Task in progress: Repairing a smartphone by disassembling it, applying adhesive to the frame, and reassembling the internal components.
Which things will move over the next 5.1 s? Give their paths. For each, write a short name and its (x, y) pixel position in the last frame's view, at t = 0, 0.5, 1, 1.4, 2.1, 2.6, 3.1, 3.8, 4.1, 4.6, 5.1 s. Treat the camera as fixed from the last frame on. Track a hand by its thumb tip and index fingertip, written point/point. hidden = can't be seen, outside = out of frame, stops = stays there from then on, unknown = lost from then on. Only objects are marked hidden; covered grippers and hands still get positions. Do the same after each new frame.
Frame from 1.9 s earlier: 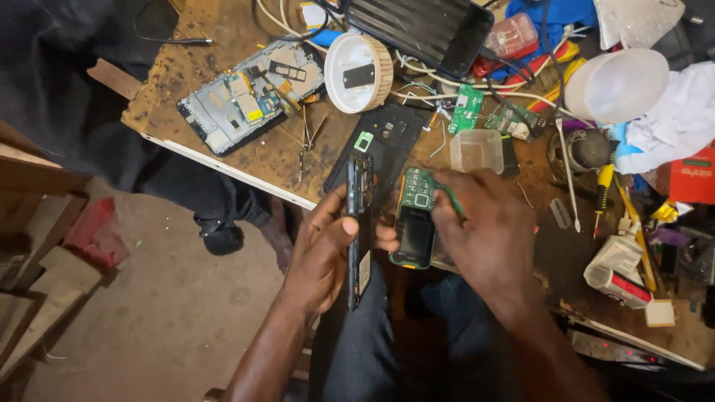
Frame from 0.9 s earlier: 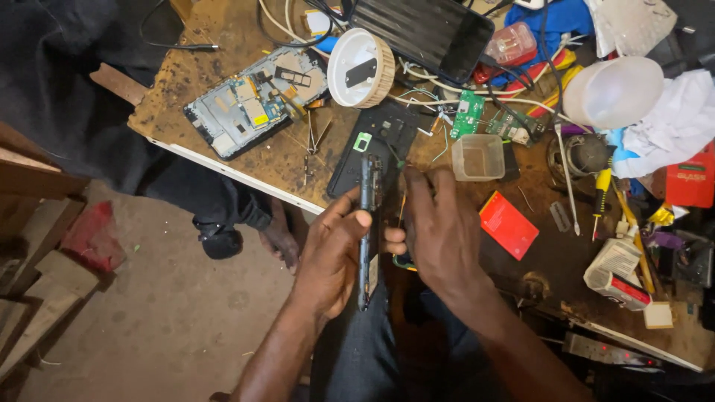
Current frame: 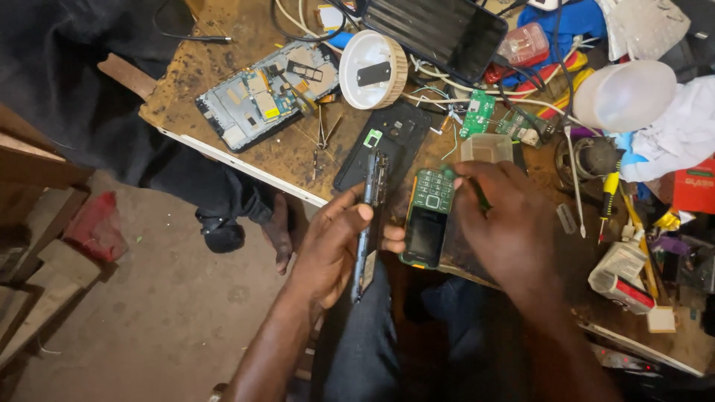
opened black smartphone: (369, 228) (348, 226) (349, 225) (348, 226) (296, 236) (298, 231) (305, 230) (309, 224) (312, 222) (302, 219) (299, 217)
green-handled screwdriver: (477, 192) (461, 192) (465, 197) (459, 196) (362, 204) (374, 179) (361, 176) (356, 173) (357, 172) (360, 171) (348, 184)
left hand: (370, 210)/(382, 187) (346, 206)/(368, 188) (348, 207)/(369, 185) (348, 211)/(368, 188) (292, 229)/(315, 183) (292, 225)/(316, 179) (304, 231)/(319, 181) (316, 221)/(314, 170) (319, 223)/(313, 163) (295, 214)/(317, 167) (284, 211)/(321, 171)
right hand: (464, 182)/(457, 168) (457, 195)/(455, 180) (457, 196)/(455, 182) (448, 196)/(447, 181) (366, 212)/(368, 208) (387, 187)/(383, 175) (377, 186)/(369, 170) (370, 179)/(368, 169) (370, 177)/(372, 171) (377, 183)/(368, 168) (364, 183)/(337, 159)

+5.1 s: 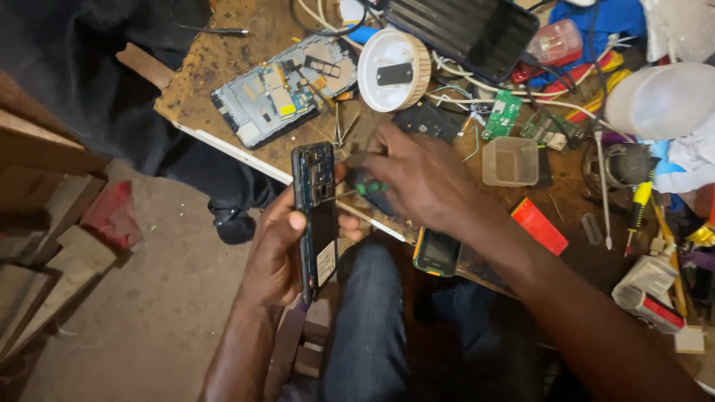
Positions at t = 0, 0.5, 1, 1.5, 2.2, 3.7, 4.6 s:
opened black smartphone: (316, 221) (311, 227) (312, 224) (319, 223) (331, 225) (330, 230) (347, 242)
green-handled screwdriver: (368, 188) (357, 200) (392, 162) (388, 173) (391, 172) (600, 240) (600, 240)
black phone back cover with green sticker: (404, 151) (404, 151) (404, 151) (404, 151) (404, 151) (404, 151) (379, 155)
left hand: (302, 216)/(339, 173) (294, 222)/(330, 175) (297, 221)/(335, 174) (307, 220)/(339, 171) (331, 231)/(341, 171) (327, 226)/(347, 179) (348, 243)/(358, 186)
right hand: (382, 185)/(356, 160) (377, 180)/(357, 169) (392, 177)/(399, 153) (398, 184)/(406, 185) (402, 183)/(409, 179) (413, 190)/(388, 153) (385, 147)/(369, 136)

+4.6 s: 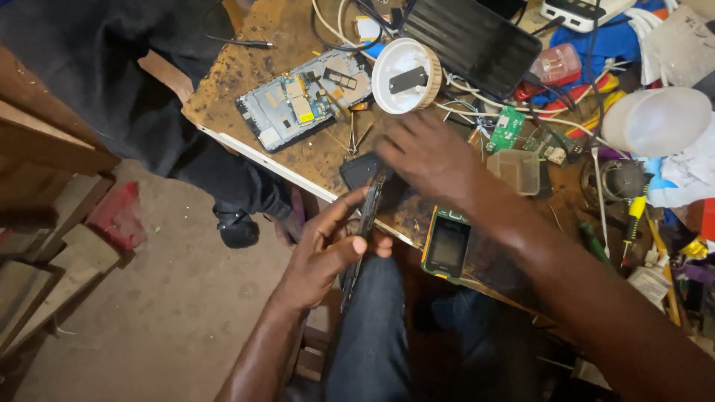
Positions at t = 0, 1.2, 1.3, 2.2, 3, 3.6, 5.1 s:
left hand: (364, 240)/(372, 189) (364, 241)/(374, 191) (360, 240)/(368, 190) (367, 244)/(377, 198) (372, 244)/(382, 201) (372, 245)/(383, 201) (381, 252)/(386, 201)
right hand: (396, 155)/(382, 144) (389, 172)/(375, 154) (397, 167)/(372, 149) (398, 161)/(381, 153) (401, 159)/(381, 150) (396, 172)/(377, 150) (384, 161)/(374, 153)

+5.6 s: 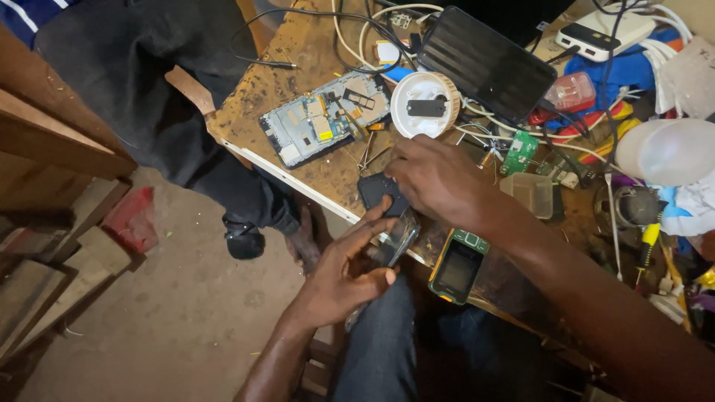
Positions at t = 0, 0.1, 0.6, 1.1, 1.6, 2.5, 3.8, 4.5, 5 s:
opened black smartphone: (388, 259) (389, 260) (387, 261) (386, 260) (369, 272) (366, 272) (383, 287) (398, 298) (402, 304)
black phone back cover with green sticker: (408, 182) (408, 182) (408, 182) (408, 182) (409, 181) (420, 191) stops
black plastic phone midframe: hidden hidden hidden hidden (423, 199) (413, 301) (402, 283) (404, 298) (408, 304)
left hand: (395, 271)/(400, 222) (394, 272)/(400, 222) (395, 270)/(399, 222) (395, 268)/(400, 221) (366, 278)/(391, 222) (339, 256)/(412, 245) (378, 276)/(418, 242) (387, 286)/(428, 252) (396, 297)/(432, 254)
right hand: (398, 179)/(389, 175) (403, 184)/(392, 175) (400, 188)/(396, 178) (399, 175)/(388, 166) (408, 170)/(400, 168) (458, 308)/(451, 313) (421, 288)/(418, 268) (410, 279)/(414, 240) (414, 284)/(421, 256)

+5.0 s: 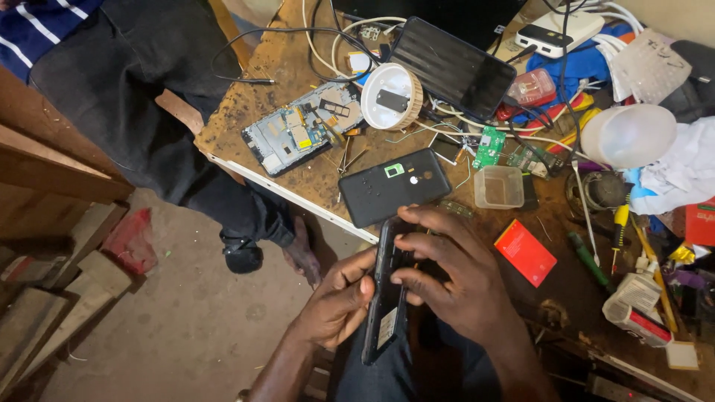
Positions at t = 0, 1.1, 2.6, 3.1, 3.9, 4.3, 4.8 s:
opened black smartphone: (382, 290) (428, 271) (377, 299) (359, 304) (364, 297) (350, 288) (366, 279)
black plastic phone midframe: (388, 290) (429, 272) (377, 301) (359, 305) (364, 298) (350, 289) (366, 280)
left hand: (374, 283)/(410, 244) (391, 302)/(403, 270) (347, 298)/(365, 280) (310, 273)/(342, 272) (363, 298)/(371, 283) (306, 265)/(322, 256) (285, 249)/(301, 248)
right hand: (393, 271)/(397, 244) (446, 266)/(441, 248) (397, 319)/(396, 279) (389, 316)/(385, 301) (372, 313)/(373, 296) (393, 318)/(391, 292) (422, 318)/(420, 281)

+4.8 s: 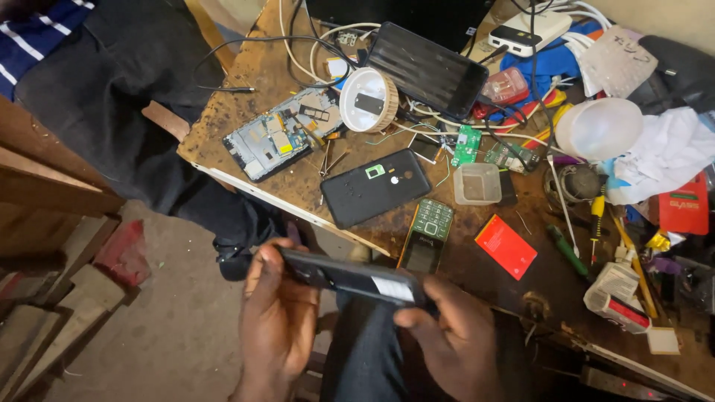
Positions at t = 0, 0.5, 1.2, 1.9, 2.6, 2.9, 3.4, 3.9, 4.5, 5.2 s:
opened black smartphone: (349, 278) (373, 308) (396, 337) outside outside outside outside outside outside outside
black plastic phone midframe: (349, 279) (373, 309) (396, 338) outside outside outside outside outside outside outside
left hand: (268, 252)/(285, 251) (348, 321)/(370, 280) (383, 326)/(403, 319) outside/(399, 396) outside outside/(399, 397) outside/(400, 401) outside (339, 390)/(346, 374) outside
right hand: (402, 314)/(402, 279) (393, 320)/(394, 295) (424, 358)/(402, 336) outside outside outside outside/(413, 393) outside outside/(390, 391) outside

